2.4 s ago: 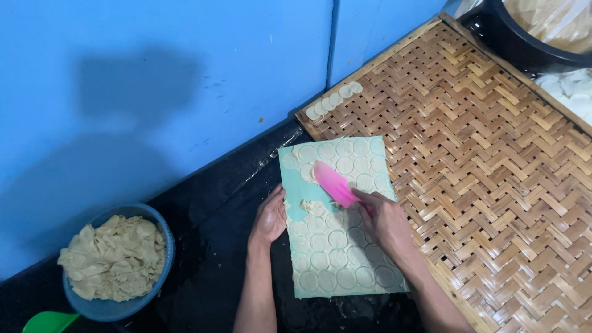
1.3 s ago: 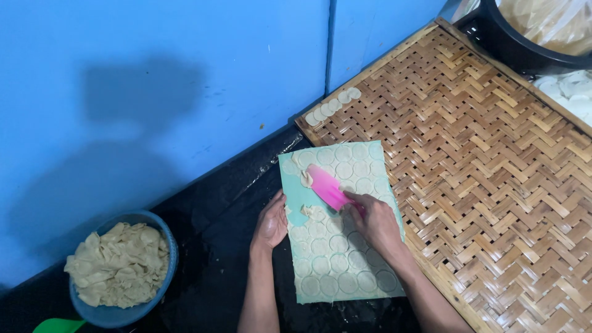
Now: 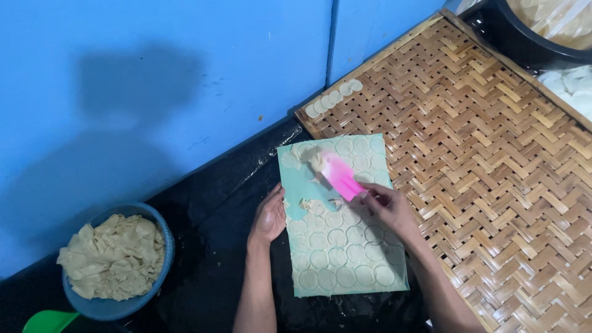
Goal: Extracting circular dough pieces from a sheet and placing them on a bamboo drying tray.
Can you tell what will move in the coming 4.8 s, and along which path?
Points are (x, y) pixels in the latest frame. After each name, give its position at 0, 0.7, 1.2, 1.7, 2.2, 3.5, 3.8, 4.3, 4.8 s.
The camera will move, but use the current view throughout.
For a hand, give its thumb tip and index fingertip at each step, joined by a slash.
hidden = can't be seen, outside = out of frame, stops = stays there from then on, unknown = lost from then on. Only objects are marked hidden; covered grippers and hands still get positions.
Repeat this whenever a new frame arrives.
pink plastic spatula: (343, 179) (379, 92) (384, 85) (353, 151) (320, 179) (336, 171) (334, 170) (337, 174) (337, 190)
round dough piece: (317, 163) (363, 79) stops
right hand: (364, 196)/(358, 184) (390, 102)/(395, 98) (386, 102)/(393, 86) (373, 171)/(372, 156) (341, 202)/(335, 182) (355, 193)/(351, 177) (355, 190)/(349, 174) (357, 198)/(353, 180) (363, 212)/(355, 195)

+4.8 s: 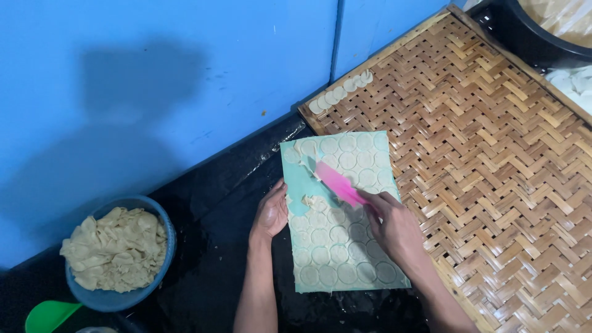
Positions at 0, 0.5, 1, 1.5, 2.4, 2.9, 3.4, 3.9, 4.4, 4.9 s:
pink plastic spatula: (340, 186) (340, 166) (331, 169) (378, 123) (394, 81) (400, 78) (353, 168) (358, 170) (352, 171) (344, 173)
round dough piece: (308, 148) (308, 148) (306, 150) (360, 102) (378, 67) stops
right hand: (366, 209)/(358, 192) (360, 190)/(355, 171) (353, 186)/(348, 173) (393, 146)/(392, 134) (403, 94)/(405, 84) (412, 100)/(413, 85) (371, 195)/(372, 178) (372, 201)/(373, 181) (365, 197)/(365, 178) (367, 198)/(363, 181)

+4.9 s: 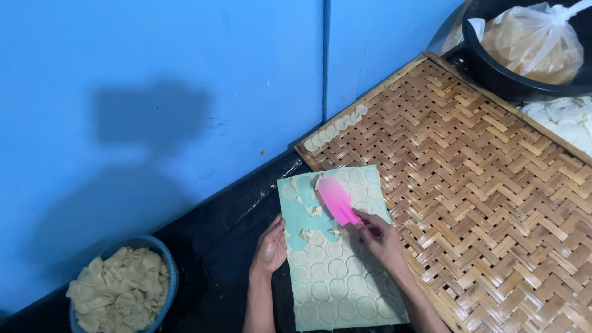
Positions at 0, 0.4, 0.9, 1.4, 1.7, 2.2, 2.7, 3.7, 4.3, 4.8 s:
pink plastic spatula: (339, 203) (353, 191) (338, 183) (353, 215) (351, 212) (349, 210) (349, 211) (343, 213) (338, 224) (315, 227)
round dough piece: (324, 196) (324, 196) (324, 196) (324, 196) (324, 196) (324, 196) (325, 196) (321, 198) (312, 207) (289, 212)
right hand: (361, 227)/(357, 211) (371, 215)/(368, 201) (344, 206)/(354, 199) (371, 237)/(372, 229) (368, 232)/(368, 220) (369, 230)/(366, 218) (366, 227)/(364, 217) (362, 228)/(358, 222) (358, 239)/(351, 237) (332, 240)/(329, 238)

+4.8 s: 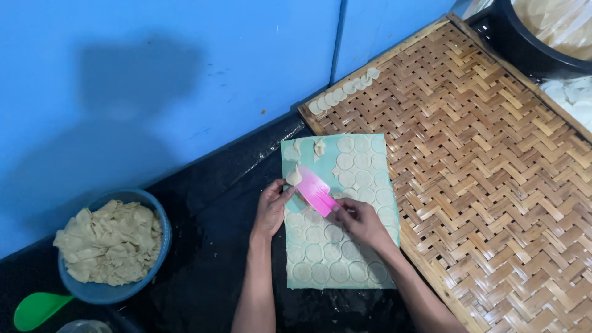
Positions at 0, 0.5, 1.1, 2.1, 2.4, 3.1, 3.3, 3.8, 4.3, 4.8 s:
pink plastic spatula: (318, 195) (327, 199) (324, 206) (341, 176) (297, 166) (353, 136) (384, 98) (380, 65) (379, 60) (374, 65)
round dough piece: (293, 178) (299, 185) (296, 194) (291, 185) (293, 187) (345, 160) (377, 124) hidden hidden hidden
right hand: (335, 209)/(332, 207) (349, 212)/(343, 215) (347, 219)/(339, 217) (340, 201)/(343, 194) (298, 202)/(308, 181) (352, 164)/(359, 159) (378, 124)/(390, 130) (390, 77)/(391, 64) (395, 68)/(394, 54) (399, 70)/(390, 58)

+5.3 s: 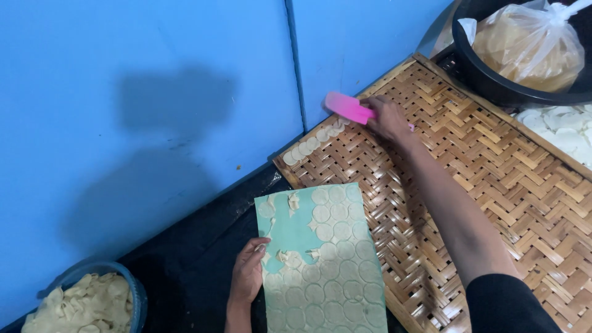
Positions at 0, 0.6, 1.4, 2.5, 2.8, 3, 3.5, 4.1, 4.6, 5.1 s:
pink plastic spatula: (352, 109) (359, 202) (281, 216) (293, 226) (293, 223) (293, 222) (294, 223) (247, 201) (266, 198) (291, 227)
round dough piece: (265, 210) (265, 210) (265, 210) (265, 210) (265, 210) (268, 212) (257, 225) stops
left hand: (261, 249)/(269, 242) (253, 249)/(261, 232) stops
right hand: (365, 119)/(362, 103) (377, 223)/(376, 210) (302, 240)/(297, 222) (309, 242)/(306, 224) (310, 236)/(307, 221) (312, 235)/(310, 223) (305, 240)/(310, 223) (258, 224)/(267, 215) (277, 221)/(282, 208) (304, 240)/(314, 233)

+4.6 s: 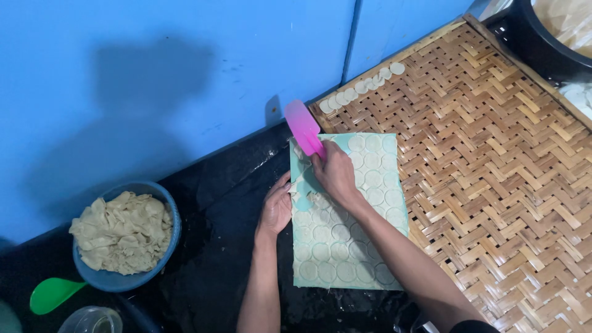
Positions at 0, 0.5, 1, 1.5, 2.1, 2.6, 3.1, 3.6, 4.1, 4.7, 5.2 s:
pink plastic spatula: (306, 132) (328, 162) (284, 143) (300, 138) (333, 143) (327, 144) (324, 138) (284, 161) (307, 126) (314, 111) (317, 102)
round dough piece: (298, 153) (298, 153) (298, 153) (298, 153) (298, 153) (298, 153) (298, 153) hidden hidden (332, 125) (324, 114)
right hand: (315, 155)/(320, 144) (340, 174)/(348, 170) (298, 161)/(302, 149) (311, 159)/(317, 148) (350, 152)/(350, 144) (340, 142)/(340, 135) (338, 141)/(345, 141) (305, 170)/(303, 160) (308, 148)/(309, 145) (341, 126)/(333, 124) (333, 112)/(331, 106)

